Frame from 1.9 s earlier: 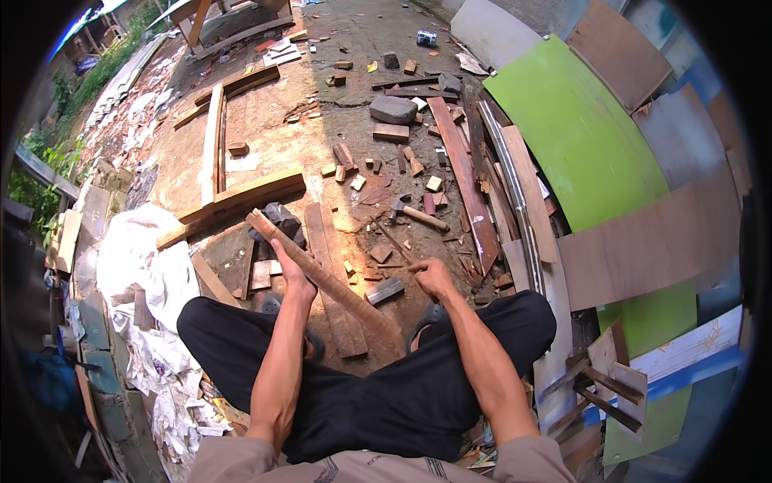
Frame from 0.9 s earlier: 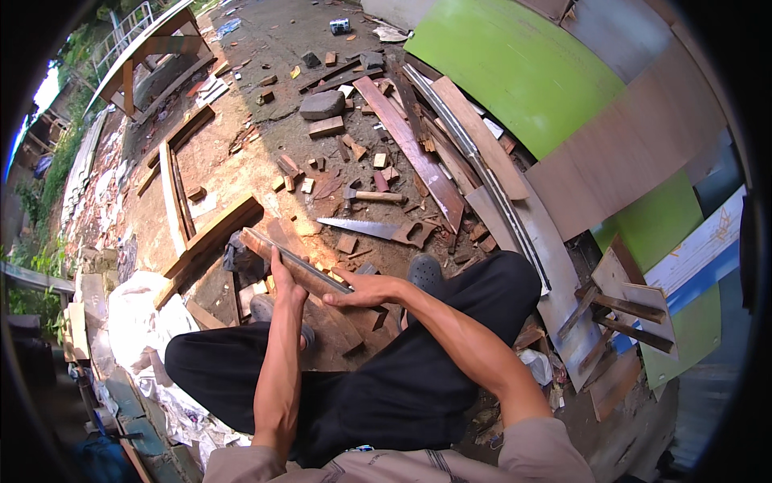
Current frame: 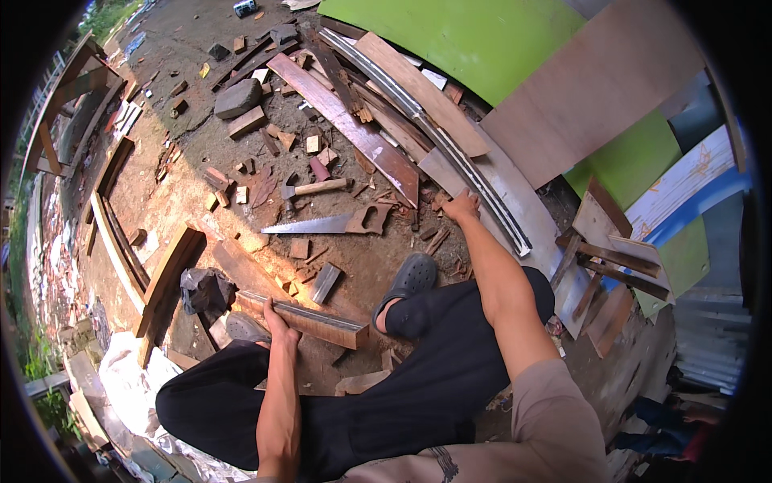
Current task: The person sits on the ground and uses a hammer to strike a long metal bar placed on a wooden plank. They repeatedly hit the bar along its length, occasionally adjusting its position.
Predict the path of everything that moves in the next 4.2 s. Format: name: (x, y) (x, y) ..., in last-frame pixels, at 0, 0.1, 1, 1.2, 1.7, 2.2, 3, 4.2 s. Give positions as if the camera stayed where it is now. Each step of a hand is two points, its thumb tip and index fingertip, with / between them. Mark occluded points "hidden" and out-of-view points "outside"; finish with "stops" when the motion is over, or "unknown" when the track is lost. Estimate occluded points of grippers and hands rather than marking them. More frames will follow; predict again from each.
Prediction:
short wooden beam with grey striped face: (302, 319) (304, 323) (311, 322) (316, 327) (324, 327) (337, 326) (323, 329) (312, 321)
long wooden beam with white striped face: (434, 130) (434, 130) (403, 140) (398, 138) (371, 144) (347, 177) (335, 196) (330, 199)
left hand: (267, 296)/(286, 298) (269, 299)/(288, 301) (276, 298)/(299, 298) (281, 307)/(299, 307) (288, 310)/(306, 307) (303, 307)/(322, 305) (301, 313)/(317, 317) (305, 309)/(307, 311)
right hand: (440, 204)/(467, 187) (462, 206)/(487, 189) (463, 214)/(477, 211) (461, 186)/(475, 185) (421, 171)/(417, 181) (406, 170)/(367, 202) (380, 216)/(361, 230) (355, 248)/(372, 261)

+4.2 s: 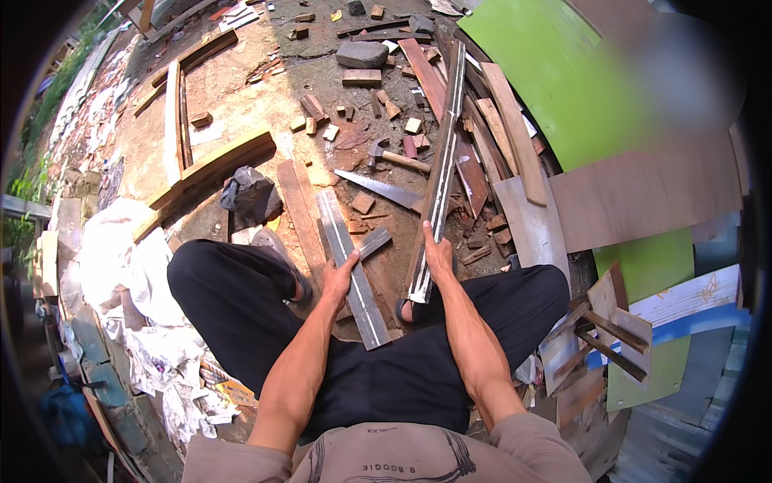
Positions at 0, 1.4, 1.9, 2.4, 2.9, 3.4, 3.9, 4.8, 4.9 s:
short wooden beam with grey striped face: (351, 268) (329, 281) (326, 277) (326, 250) (317, 243) (323, 245) (319, 247) (329, 243) (329, 243)
long wooden beam with white striped face: (442, 167) (329, 171) (330, 178) (332, 182) (329, 186) (333, 188) (328, 188) stops
left hand: (354, 252)/(348, 258) (334, 270)/(342, 289) (335, 271)/(326, 293) (340, 255)/(337, 263) (334, 250)/(328, 252) (336, 252)/(332, 255) (334, 252)/(329, 258) (341, 256)/(330, 261) (342, 255)/(330, 259)
right hand: (424, 221)/(425, 242) (348, 237)/(344, 252) (340, 258)/(357, 259) (344, 265)/(350, 258) (343, 277)/(350, 262) (348, 268)/(356, 263) (347, 258)/(341, 268) (346, 257)/(337, 263) (346, 256)/(337, 262)

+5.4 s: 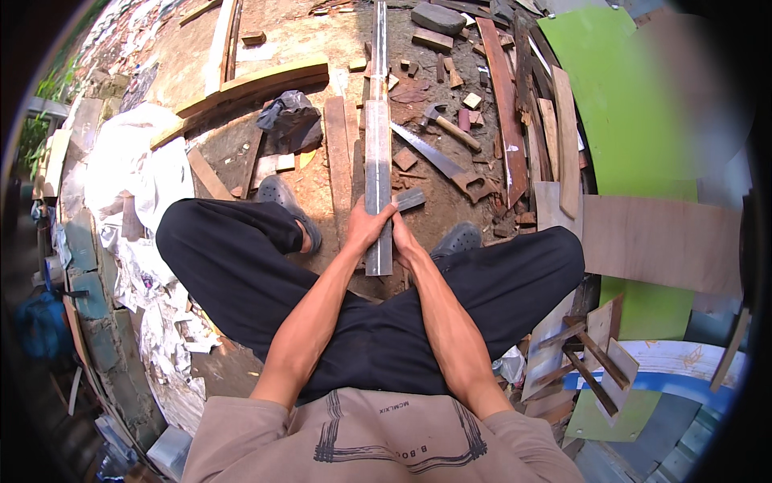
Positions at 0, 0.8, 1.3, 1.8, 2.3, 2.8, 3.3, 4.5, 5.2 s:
short wooden beam with grey striped face: (379, 187) (380, 189) (378, 189) (378, 188) (376, 188) (363, 188) (363, 187) (365, 187) (355, 182)
long wooden beam with white striped face: (380, 123) (378, 125) (378, 124) (378, 124) (378, 125) (378, 135) (380, 136) (381, 137) (374, 139)
left hand: (396, 205)/(378, 199) (396, 210)/(375, 189) (397, 205)/(373, 187) (397, 203)/(372, 185) (392, 198)/(377, 188) (361, 193)/(379, 204) (363, 195)/(379, 205) (367, 196)/(380, 204) (339, 181)/(380, 191)
right hand: (392, 204)/(372, 212) (398, 204)/(375, 211) (397, 202)/(374, 212) (396, 202)/(375, 209) (394, 200)/(382, 204) (381, 210)/(379, 219) (378, 212)/(360, 223) (381, 210)/(360, 221) (385, 209)/(374, 217)

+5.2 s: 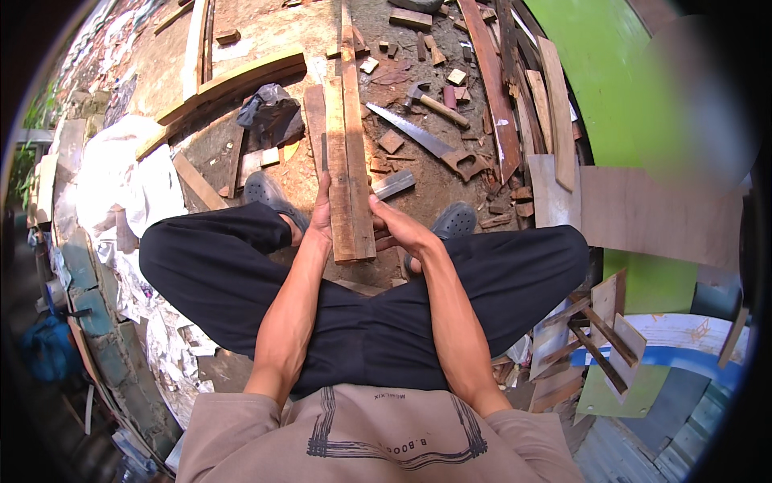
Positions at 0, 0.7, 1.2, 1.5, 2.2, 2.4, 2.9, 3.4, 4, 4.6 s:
short wooden beam with grey striped face: (339, 169) (346, 170) (348, 174) (352, 175) (356, 177) (355, 177) (359, 176) (359, 186) (363, 192) (355, 189)
long wooden beam with white striped face: (355, 123) (361, 124) (363, 125) (361, 120) (361, 105) (360, 106) (358, 95) (353, 101) (356, 116) (351, 114)
left hand: (323, 170)/(366, 176) (331, 175)/(366, 177) (350, 181)/(370, 187) (357, 184)/(366, 189) (368, 190)/(362, 186) (367, 190)/(360, 186) (372, 190)/(353, 182) (367, 201)/(342, 187) (365, 211)/(341, 197) (342, 212)/(329, 218)
right hand: (372, 195)/(362, 203) (360, 211)/(367, 206) (362, 206)/(363, 204) (366, 202)/(367, 208) (368, 203)/(376, 206) (368, 203)/(378, 203) (375, 193)/(374, 190) (367, 204)/(364, 199) (369, 209)/(365, 209) (353, 211)/(362, 201)

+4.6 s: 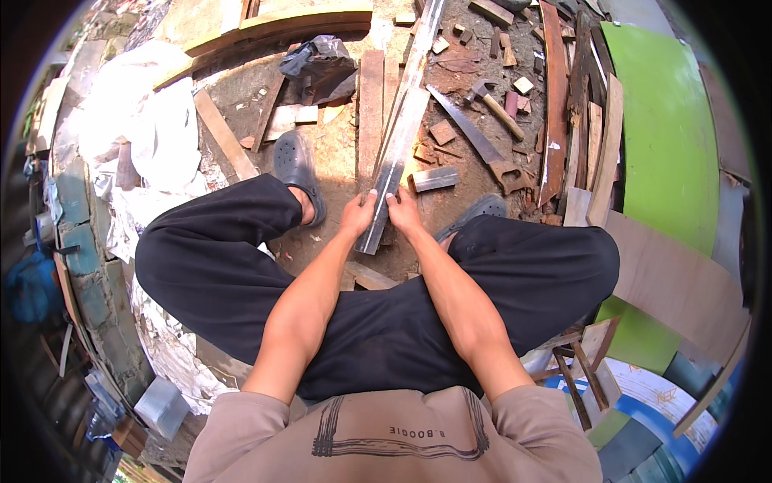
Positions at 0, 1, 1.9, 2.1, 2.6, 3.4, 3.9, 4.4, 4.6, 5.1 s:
left hand: (375, 192)/(357, 193) (360, 220)/(374, 225) (363, 222)/(374, 223) (364, 222)/(374, 223) (359, 221)/(374, 225) (364, 222)/(375, 230) (369, 226)/(377, 233) stops
right hand: (387, 194)/(396, 185) (362, 218)/(392, 204) (362, 217)/(390, 203) (362, 217)/(391, 202) (361, 216)/(391, 201) (366, 216)/(396, 202) stops

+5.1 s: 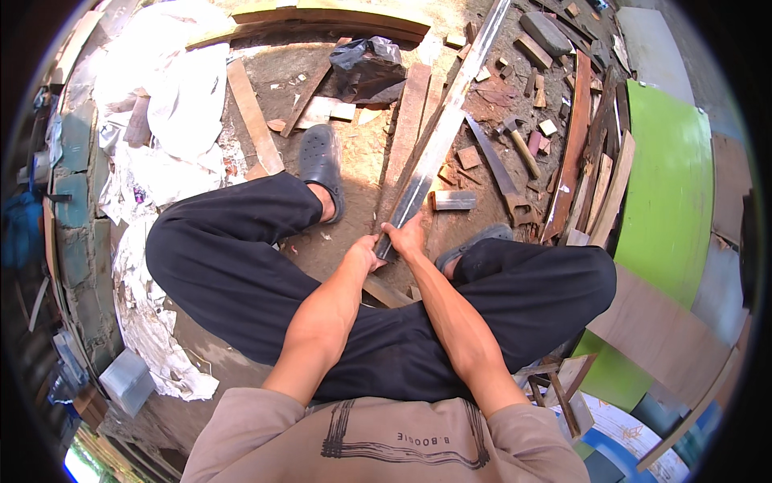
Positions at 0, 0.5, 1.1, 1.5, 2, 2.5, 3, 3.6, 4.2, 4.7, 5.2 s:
left hand: (376, 234)/(383, 241) (374, 234)/(382, 239) (372, 232)/(380, 240) (373, 234)/(384, 240) (408, 181)/(378, 179) (443, 159)/(412, 135) (433, 162)/(408, 142) (437, 167)/(415, 149) stops

